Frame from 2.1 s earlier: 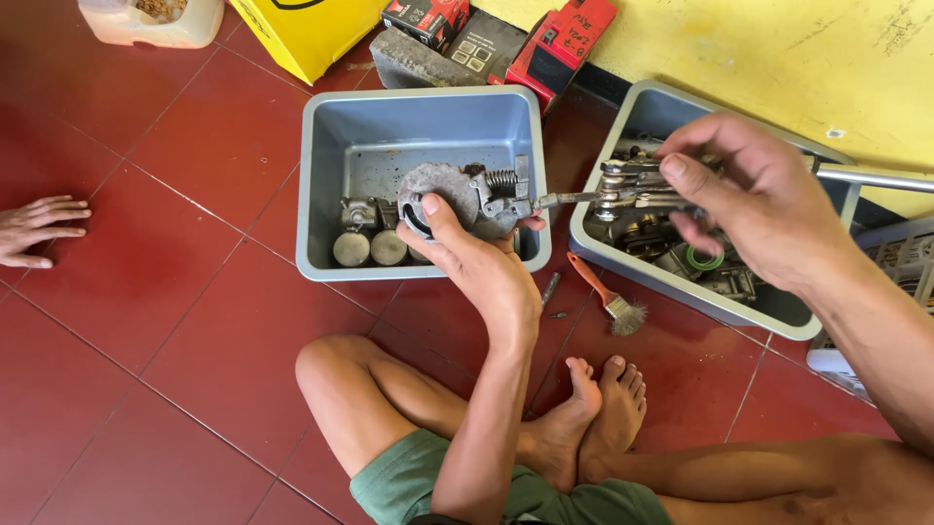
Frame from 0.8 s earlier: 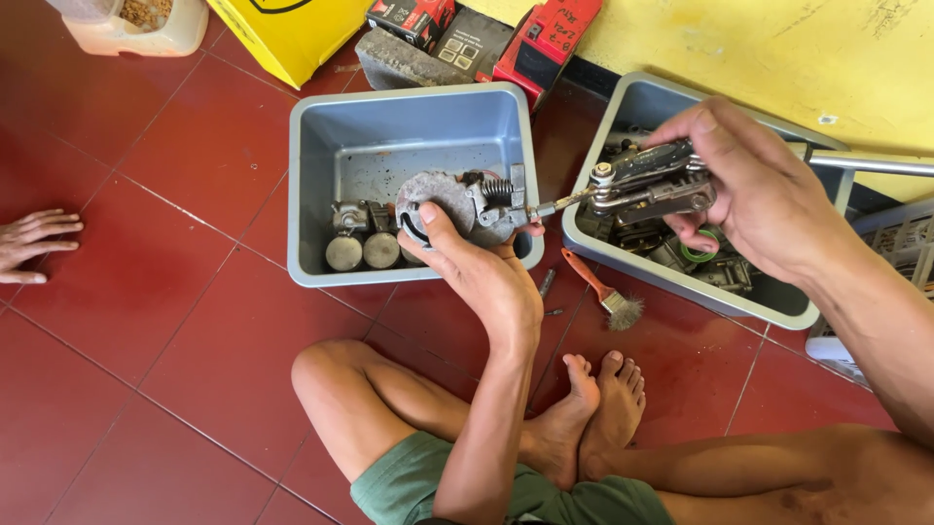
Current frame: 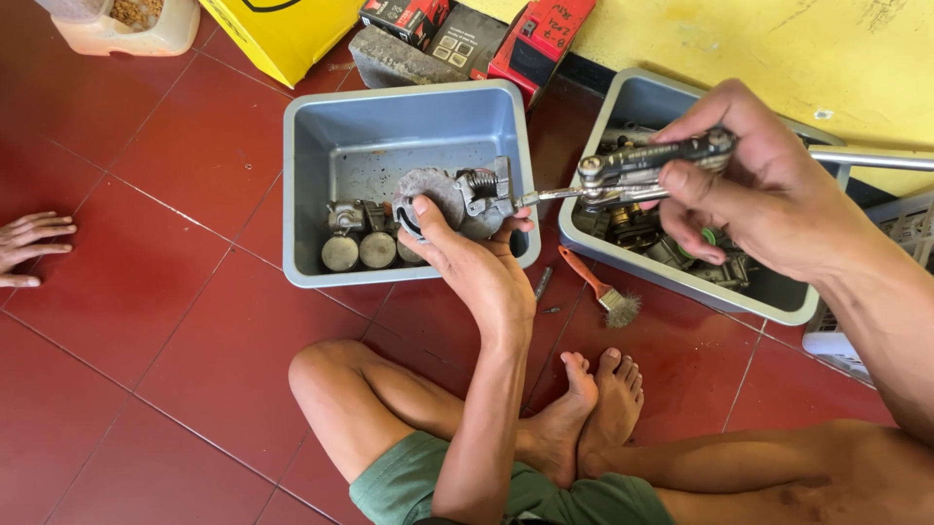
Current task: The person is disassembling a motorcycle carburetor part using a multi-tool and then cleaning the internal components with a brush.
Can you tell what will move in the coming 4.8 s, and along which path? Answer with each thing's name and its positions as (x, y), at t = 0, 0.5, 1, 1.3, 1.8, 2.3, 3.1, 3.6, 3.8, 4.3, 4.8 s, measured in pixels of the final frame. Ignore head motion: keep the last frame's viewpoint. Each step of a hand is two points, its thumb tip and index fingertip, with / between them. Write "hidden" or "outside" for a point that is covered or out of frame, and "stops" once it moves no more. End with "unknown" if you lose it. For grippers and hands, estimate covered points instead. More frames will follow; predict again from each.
folding multi-tool: (649, 169) (649, 169) (652, 166) (651, 169) (642, 174) (641, 176) (646, 177) (640, 205) (649, 183) stops
left hand: (414, 208)/(402, 212) (423, 209)/(402, 212) (418, 207)/(398, 195) (416, 204)/(406, 192) (409, 205)/(402, 186) (415, 209)/(399, 192) (423, 207)/(413, 192) (419, 208)/(403, 195) (420, 206)/(404, 194) (423, 210)/(410, 207) (427, 208)/(409, 209)
right hand: (676, 179)/(676, 141) (671, 153)/(667, 126) (675, 160)/(675, 141) (680, 187)/(672, 154) (664, 199)/(641, 121) (694, 120)/(653, 154) (666, 180)/(660, 153) (659, 152)/(623, 183) (647, 214)/(641, 144) (686, 128)/(660, 129) (676, 134)/(634, 141)

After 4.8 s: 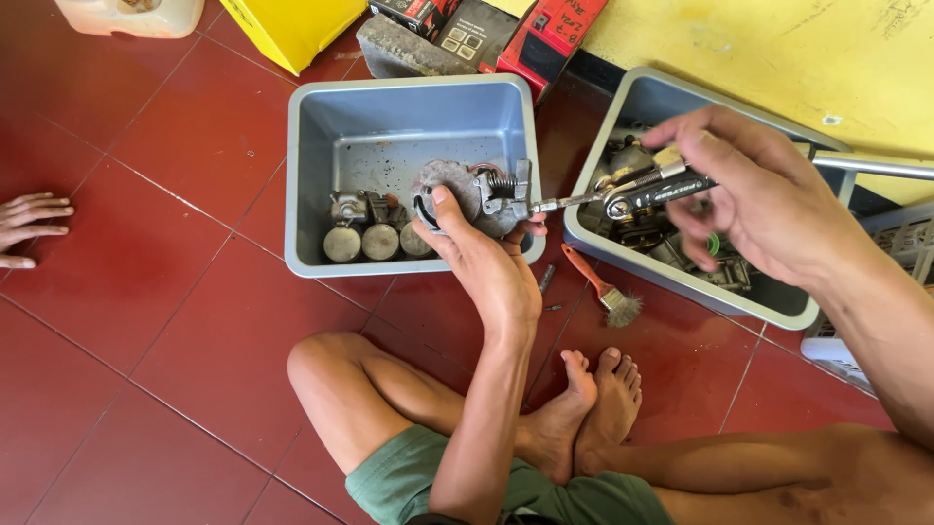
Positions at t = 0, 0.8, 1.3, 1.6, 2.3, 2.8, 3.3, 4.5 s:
left hand: (436, 198)/(416, 199) (439, 199)/(418, 209) (431, 196)/(427, 182) (435, 196)/(419, 199) (442, 199)/(422, 208) (436, 199)/(421, 210) (426, 205)/(408, 190) (438, 210)/(416, 209)
right hand: (693, 131)/(649, 138) (675, 209)/(682, 171) (659, 197)/(639, 155) (662, 230)/(654, 151) (702, 161)/(675, 141) (686, 208)/(671, 128) (694, 135)/(672, 180) (728, 104)/(645, 140)

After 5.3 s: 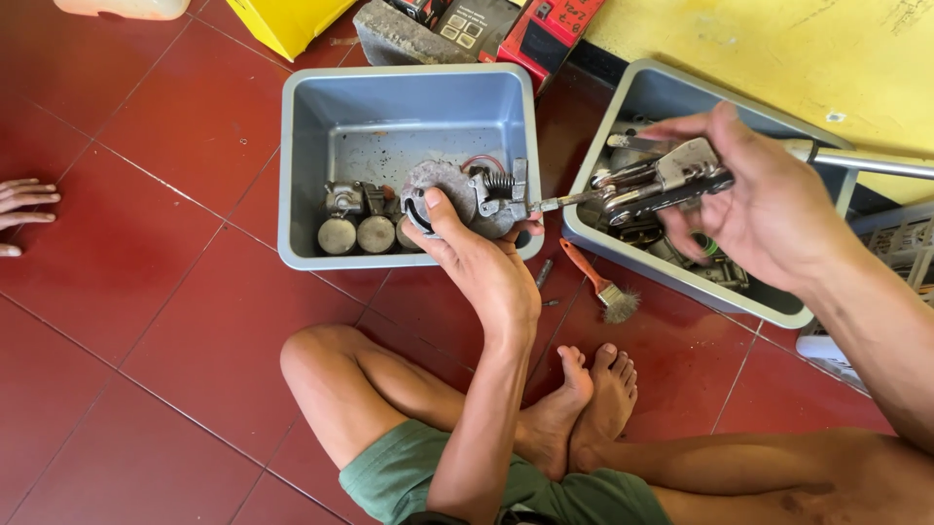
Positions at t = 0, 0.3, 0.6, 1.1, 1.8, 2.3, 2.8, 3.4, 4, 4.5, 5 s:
folding multi-tool: (660, 181) (653, 190) (659, 176) (645, 196) (642, 213) (650, 195) (647, 186) (661, 178) (646, 202) (670, 169) (656, 175)
left hand: (427, 203)/(404, 210) (422, 202)/(396, 204) (425, 199)/(404, 193) (421, 201)/(401, 204) (429, 200)/(405, 201) (427, 198)/(405, 201) (431, 198)/(407, 197) (440, 191)/(430, 183) (435, 194)/(412, 203) (435, 191)/(413, 194) (432, 194)/(413, 205)
right hand: (730, 103)/(645, 128) (684, 147)/(672, 170) (687, 199)/(695, 162) (660, 176)/(645, 176) (654, 153)/(633, 171) (674, 185)/(661, 167) (672, 137)/(666, 173) (692, 140)/(660, 121) (671, 146)/(636, 176) (678, 209)/(685, 133) (704, 121)/(671, 152)

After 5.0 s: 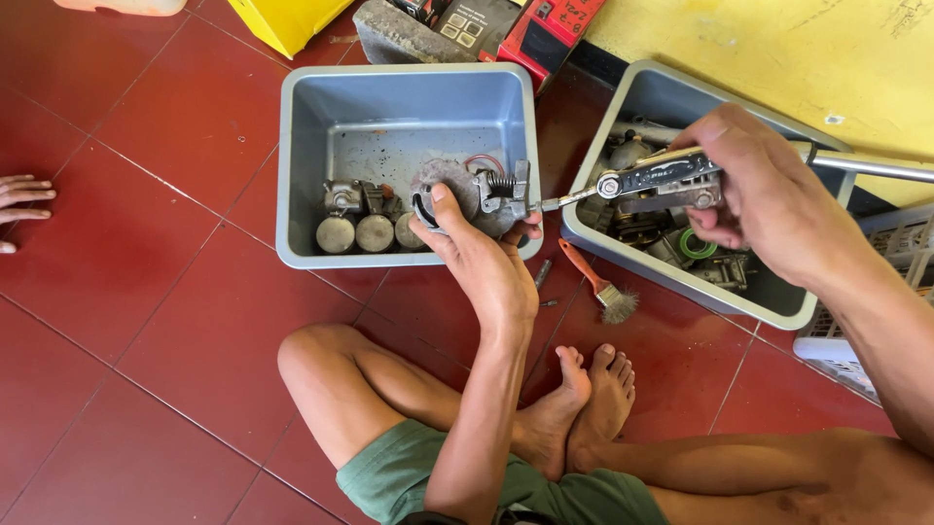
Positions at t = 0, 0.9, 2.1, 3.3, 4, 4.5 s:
folding multi-tool: (658, 179) (663, 182) (654, 199) (662, 184) (665, 172) (674, 171)
right hand: (706, 126)/(673, 157) (692, 178)/(685, 135) (678, 183)/(653, 167) (704, 131)/(669, 151) (722, 117)/(694, 136) (748, 123)/(678, 133)

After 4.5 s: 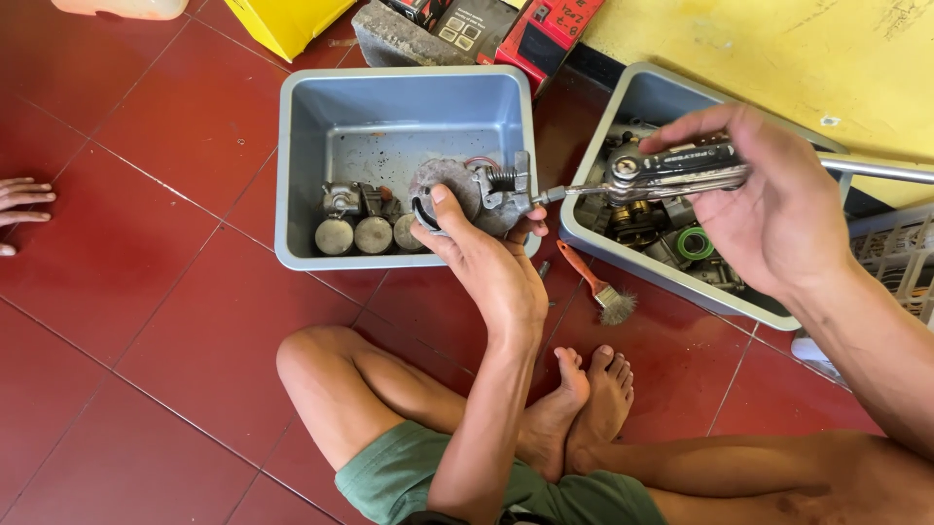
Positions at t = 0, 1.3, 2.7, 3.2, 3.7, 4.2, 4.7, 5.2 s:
folding multi-tool: (671, 171) (652, 196) (662, 195) (659, 178) (658, 171) (660, 168) (664, 172) (661, 159)
right hand: (745, 123)/(675, 133) (676, 143)/(660, 171) (707, 159)/(681, 120) (716, 112)/(658, 143) (683, 193)/(692, 163) (688, 153)/(659, 137) (696, 142)/(687, 117) (703, 165)/(692, 94)

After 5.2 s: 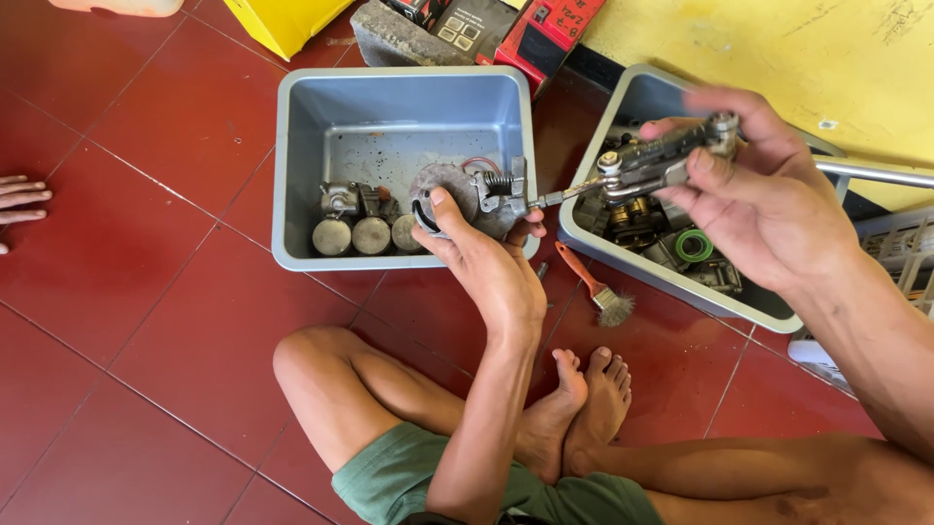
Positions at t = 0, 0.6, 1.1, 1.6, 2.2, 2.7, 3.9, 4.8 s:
folding multi-tool: (661, 160) (655, 184) (646, 192) (674, 169) (673, 165) (661, 164) (654, 190) (678, 157)
right hand: (703, 167)/(692, 96) (690, 154)/(666, 142) (671, 137)/(649, 180) (697, 189)/(699, 131) (686, 169)/(704, 86) (702, 180)/(686, 136) (678, 156)/(658, 154) (703, 180)/(720, 114)

